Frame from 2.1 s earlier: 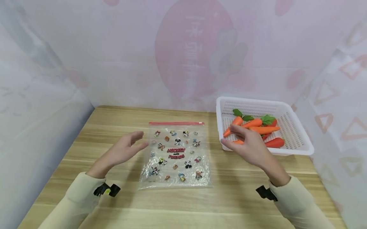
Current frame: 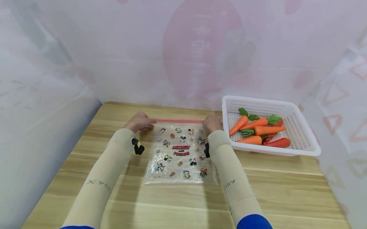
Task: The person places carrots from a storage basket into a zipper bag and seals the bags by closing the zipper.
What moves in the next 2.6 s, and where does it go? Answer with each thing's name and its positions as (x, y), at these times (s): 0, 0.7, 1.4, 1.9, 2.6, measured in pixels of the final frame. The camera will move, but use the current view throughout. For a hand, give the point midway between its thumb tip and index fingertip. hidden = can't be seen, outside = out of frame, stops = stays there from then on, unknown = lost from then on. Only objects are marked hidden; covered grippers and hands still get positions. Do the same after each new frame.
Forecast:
clear Mickey zipper bag: (181, 151) (178, 150) (176, 144) (175, 137) (176, 127)
left hand: (148, 123) (150, 123) (145, 115) (142, 107) (140, 96)
right hand: (203, 124) (203, 123) (202, 114) (202, 108) (203, 97)

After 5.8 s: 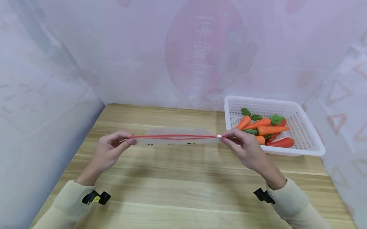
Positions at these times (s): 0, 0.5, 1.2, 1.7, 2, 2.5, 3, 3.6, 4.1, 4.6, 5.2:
clear Mickey zipper bag: (177, 135) (177, 139) (177, 146) (178, 146) (178, 146) (179, 146) (180, 145) (182, 145) (178, 146) (174, 151) (174, 150)
left hand: (129, 141) (133, 152) (137, 167) (156, 159) (170, 160) (172, 163) (174, 162) (179, 161) (175, 156) (169, 151) (164, 151)
right hand: (217, 141) (212, 150) (209, 157) (209, 158) (209, 157) (209, 157) (204, 168) (192, 167) (193, 165) (198, 161) (205, 156)

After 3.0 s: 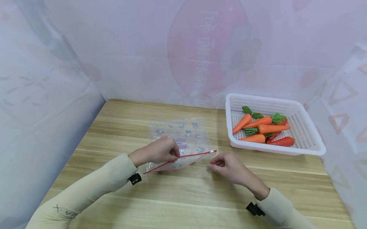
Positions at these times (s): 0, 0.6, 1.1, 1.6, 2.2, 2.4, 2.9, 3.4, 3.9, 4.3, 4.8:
clear Mickey zipper bag: (180, 142) (182, 142) (178, 143) (174, 148) (174, 147) (175, 149) (174, 151) (173, 152) (168, 152) stops
left hand: (174, 159) (179, 158) (175, 153) (170, 148) (164, 148) (165, 150) (167, 151) (168, 151) (171, 152) stops
right hand: (204, 165) (191, 164) (193, 162) (198, 158) (205, 154) (205, 154) (205, 155) (203, 155) (205, 157) (219, 150) (240, 136)

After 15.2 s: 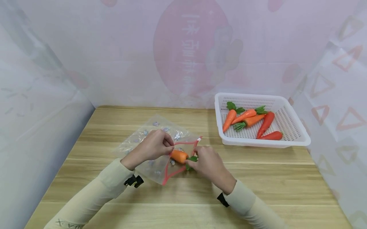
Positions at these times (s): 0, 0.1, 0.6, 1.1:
right hand: (185, 161) (188, 160) (202, 153) (232, 136)

